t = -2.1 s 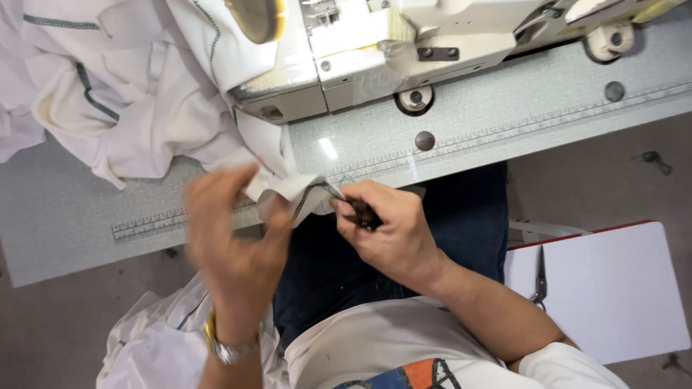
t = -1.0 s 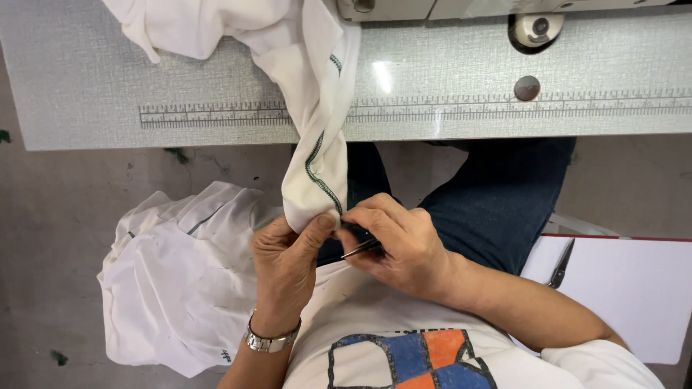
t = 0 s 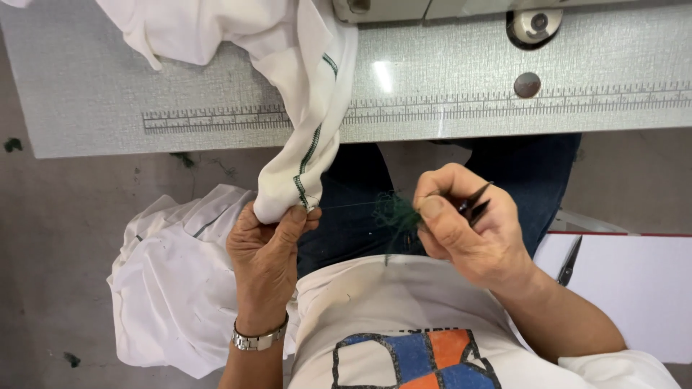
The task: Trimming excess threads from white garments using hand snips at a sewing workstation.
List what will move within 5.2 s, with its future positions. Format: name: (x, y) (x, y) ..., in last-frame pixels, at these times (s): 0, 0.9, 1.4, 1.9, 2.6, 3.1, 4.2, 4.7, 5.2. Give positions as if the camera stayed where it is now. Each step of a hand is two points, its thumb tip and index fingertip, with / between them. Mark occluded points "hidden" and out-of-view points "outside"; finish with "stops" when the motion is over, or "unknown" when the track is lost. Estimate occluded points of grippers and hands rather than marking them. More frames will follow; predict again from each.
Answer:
white garment with green seams: (297, 65) outside outside outside outside (273, 7) (284, 40) (262, 48) (236, 53)
black thread snips: (471, 206) (427, 173) (418, 157) (420, 159) (413, 168) (401, 168) (563, 138) hidden hidden
left hand: (301, 208)/(290, 203) (352, 129)/(347, 104) (355, 131)/(349, 99) (372, 145)/(354, 112) (357, 162)/(334, 116) (364, 175)/(338, 124) (302, 208)/(305, 199) (233, 231)/(223, 207) (127, 235)/(148, 238)
right hand: (427, 202)/(421, 215) (402, 181)/(392, 151) (395, 160)/(381, 138) (397, 151)/(382, 151) (383, 161)/(374, 170) (382, 168)/(386, 187) (507, 145)/(492, 160) unknown

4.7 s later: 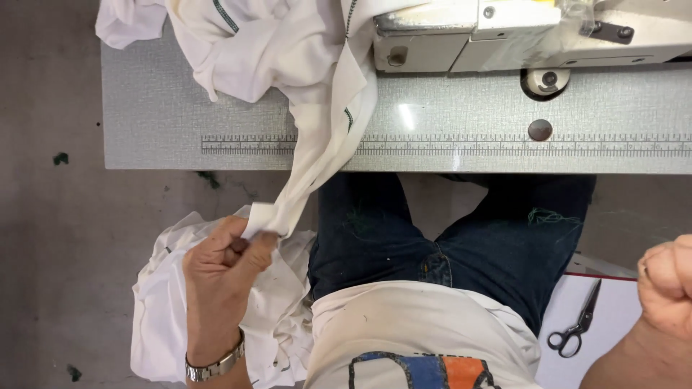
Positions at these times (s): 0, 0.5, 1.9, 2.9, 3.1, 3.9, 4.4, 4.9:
white garment with green seams: (311, 86) (297, 90) (318, 79) (320, 83) (321, 85) stops
black thread snips: hidden hidden (377, 217) (395, 197) (409, 214) (410, 215) (383, 230) (385, 228)
left hand: (270, 240)/(263, 218) (190, 232)/(204, 237) (321, 205)/(313, 195) (355, 221)/(329, 199) (339, 216)/(314, 190) (353, 233)/(353, 230) (348, 225)/(350, 222) (350, 227)/(350, 220)

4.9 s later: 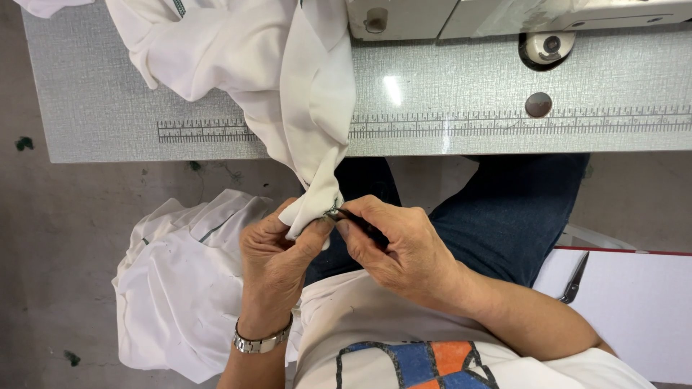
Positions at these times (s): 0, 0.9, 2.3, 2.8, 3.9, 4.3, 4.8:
white garment with green seams: (283, 67) (286, 71) (292, 80) stops
black thread snips: (364, 227) (367, 227) (371, 230) (412, 214) (363, 232) (365, 231) (410, 218)
left hand: (328, 224)/(328, 216) (329, 229)/(331, 220) (331, 234)/(328, 219) (307, 233)/(301, 217) (316, 224)/(318, 233) (322, 226)/(324, 233) (310, 223)/(319, 209)
right hand: (343, 228)/(333, 220) (345, 225)/(340, 232) (347, 224)/(342, 232) (368, 221)/(381, 214) (344, 236)/(331, 211) (346, 232)/(333, 216) (377, 211)/(380, 197)

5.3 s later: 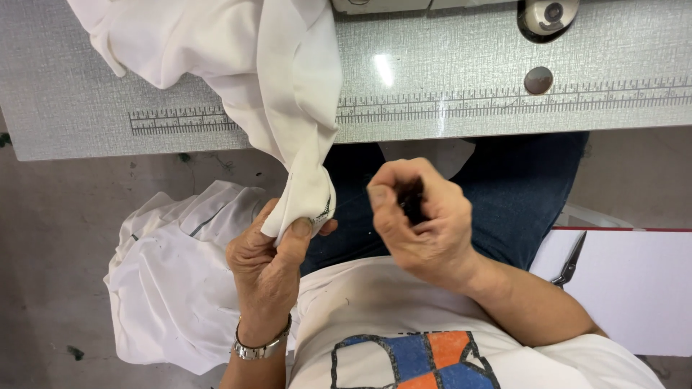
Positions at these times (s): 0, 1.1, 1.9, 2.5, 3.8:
black thread snips: (411, 202) (355, 222) (406, 210) (353, 230) (383, 209)
left hand: (306, 221)/(314, 220) (313, 222)/(308, 234) (284, 222)/(288, 208) (298, 217)/(299, 205) (299, 219)/(305, 206)
right hand: (376, 191)/(377, 192) (341, 221)/(337, 213) (369, 207)/(368, 215) (331, 234)/(318, 217) (352, 217)/(359, 215)

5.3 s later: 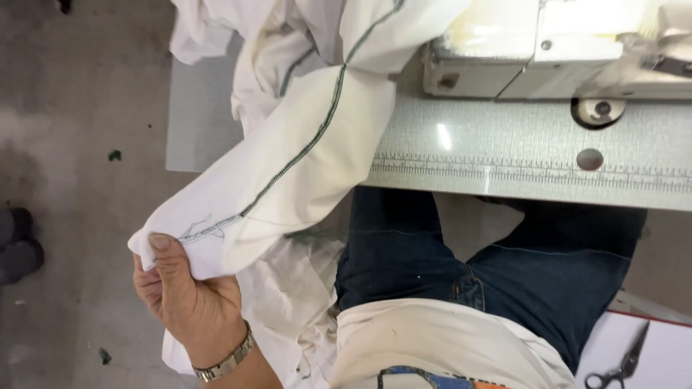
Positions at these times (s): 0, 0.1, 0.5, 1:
left hand: (155, 242)/(159, 231) (150, 250)/(156, 232) (145, 267)/(140, 255) (216, 239)/(212, 226)

